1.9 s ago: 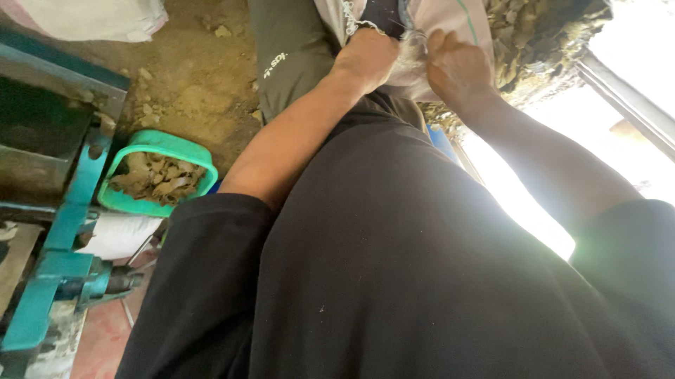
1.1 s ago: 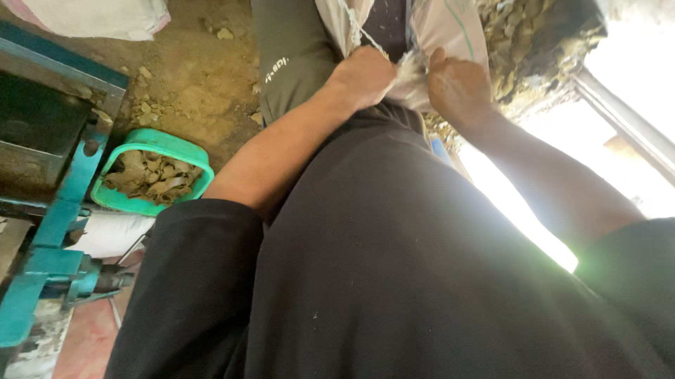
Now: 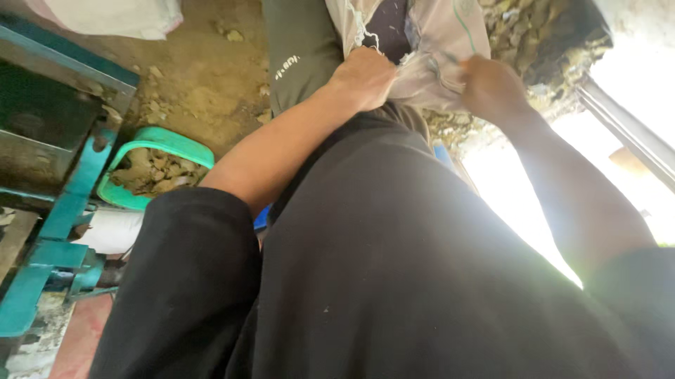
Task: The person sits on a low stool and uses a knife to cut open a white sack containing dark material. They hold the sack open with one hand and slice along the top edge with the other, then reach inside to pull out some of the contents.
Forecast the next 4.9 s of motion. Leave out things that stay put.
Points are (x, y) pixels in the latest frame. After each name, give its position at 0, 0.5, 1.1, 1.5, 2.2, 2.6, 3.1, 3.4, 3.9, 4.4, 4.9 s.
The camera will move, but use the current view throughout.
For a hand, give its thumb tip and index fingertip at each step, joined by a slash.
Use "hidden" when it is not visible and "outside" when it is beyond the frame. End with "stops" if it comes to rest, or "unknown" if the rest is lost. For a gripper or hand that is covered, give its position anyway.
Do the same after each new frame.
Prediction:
white woven sack of dark seeds: (413, 44) (418, 49) (407, 47) (406, 45) (409, 39) (406, 43) (404, 31) (413, 39) (405, 34) stops
orange-handled knife: (456, 60) (486, 59) (424, 56) (425, 57) hidden hidden (482, 40) (443, 37) (432, 44) stops
left hand: (379, 83)/(376, 80) (417, 52)/(401, 64) (391, 77)/(391, 77) (391, 75)/(392, 75) (385, 84)/(385, 85) (384, 90)/(383, 87) (410, 61)/(402, 58) (406, 61)/(386, 66) (406, 62)/(397, 66) (400, 62)/(392, 65) (396, 66)/(392, 68)
right hand: (468, 72)/(465, 69) (497, 70)/(490, 71) (444, 63)/(450, 61) (442, 67)/(448, 63) (435, 76)/(436, 63) (436, 78)/(437, 73) (485, 47)/(479, 54) (461, 60)/(463, 52) (439, 49)/(458, 52) (443, 53)/(454, 51) (442, 48)/(452, 51)

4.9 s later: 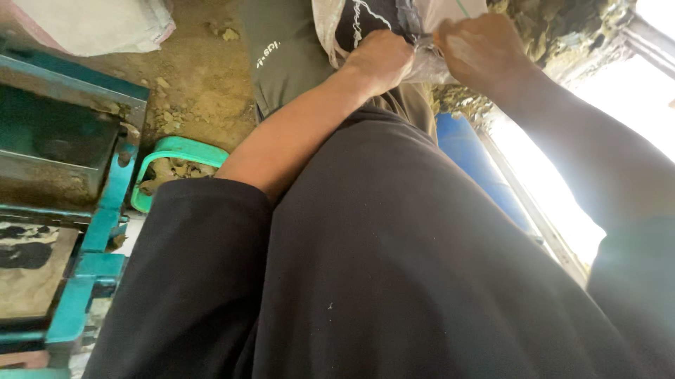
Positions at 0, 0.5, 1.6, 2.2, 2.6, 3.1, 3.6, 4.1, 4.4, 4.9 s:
white woven sack of dark seeds: (403, 25) (403, 21) (406, 23) (403, 19) (411, 18) (380, 24) (374, 38) (382, 39) (379, 43) (378, 44)
orange-handled knife: (427, 39) (426, 35) hidden hidden hidden (424, 12) (418, 36) (411, 64) (407, 71) (407, 64)
left hand: (397, 64)/(393, 66) (390, 63)/(388, 67) (392, 65)/(391, 66) (389, 68)/(391, 67) (386, 79)/(387, 73) (389, 77)/(379, 65) (391, 65)/(380, 58) (392, 68)/(381, 65) (386, 73)/(379, 67) (380, 73)/(378, 69)
right hand: (442, 40)/(454, 41) (449, 37)/(458, 40) (449, 46)/(449, 45) (446, 49)/(452, 52) (452, 48)/(456, 46) (420, 20)/(430, 25) (442, 35)/(448, 24) (418, 73)/(431, 75) (409, 82)/(419, 77) (420, 80)/(429, 72)

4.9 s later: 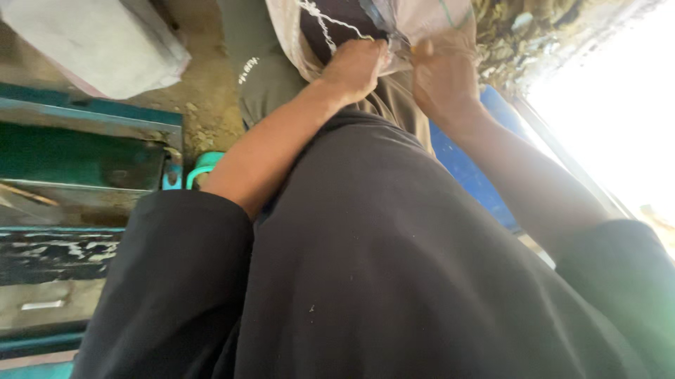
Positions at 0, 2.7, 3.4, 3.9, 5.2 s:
white woven sack of dark seeds: (374, 29) (369, 52) (357, 44) (357, 35) (347, 39)
left hand: (381, 59)/(379, 55) (398, 34)/(379, 27) (367, 83)/(359, 84) (361, 83)/(355, 84) (412, 60)/(417, 49)
right hand: (423, 59)/(431, 48) (421, 55)/(424, 59) (417, 61)/(424, 61) (431, 52)/(432, 55) (461, 79)/(458, 79)

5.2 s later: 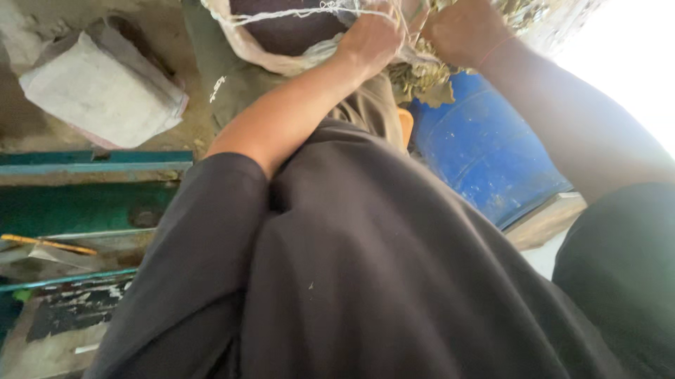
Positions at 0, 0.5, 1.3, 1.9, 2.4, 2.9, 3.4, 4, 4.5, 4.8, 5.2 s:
white woven sack of dark seeds: (316, 32) (312, 26) (322, 17) (329, 5) outside outside outside outside outside outside outside
orange-handled knife: hidden hidden (429, 17) (434, 15) (494, 37) (574, 65) (496, 131) (515, 47) outside outside outside
white stitching string: (316, 11) (316, 11) (316, 11) (316, 11) (316, 11) (316, 11) outside outside outside stops
left hand: (388, 34)/(389, 21) (379, 57)/(395, 46) (417, 86)/(405, 43) (412, 54)/(400, 47) (407, 46)/(397, 40) (461, 2)/(429, 2) outside outside outside outside outside
right hand: (445, 37)/(443, 38) (439, 34)/(442, 33) (450, 26)/(452, 23) (446, 16)/(444, 14) (450, 20)/(456, 22) (568, 88)/(550, 92) (494, 148)/(490, 145) outside outside outside outside

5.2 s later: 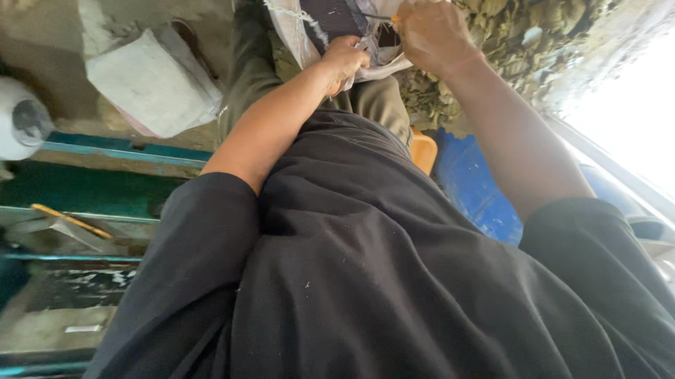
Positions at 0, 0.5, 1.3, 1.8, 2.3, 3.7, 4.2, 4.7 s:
white woven sack of dark seeds: (348, 29) (350, 29) (356, 27) (352, 30) (399, 58) (624, 166) stops
orange-handled knife: (384, 19) (379, 29) (391, 39) (398, 46) (477, 160) (481, 204) (511, 203) hidden
white stitching string: (306, 19) (306, 19) (315, 26) (315, 20) hidden (299, 14) (344, 69) hidden
left hand: (369, 62)/(373, 45) (370, 50)/(364, 48) (369, 69)/(362, 63) (368, 91)/(342, 87) (350, 1)/outside (317, 48)/(317, 37) (381, 78)/(386, 66) (525, 158)/(529, 152)
right hand: (400, 26)/(408, 21) (398, 37)/(403, 33) (397, 70)/(397, 57) (412, 75)/(419, 67) (482, 163)/(485, 164) (477, 208)/(469, 209) (512, 205)/(509, 200) (547, 211)/(538, 206)

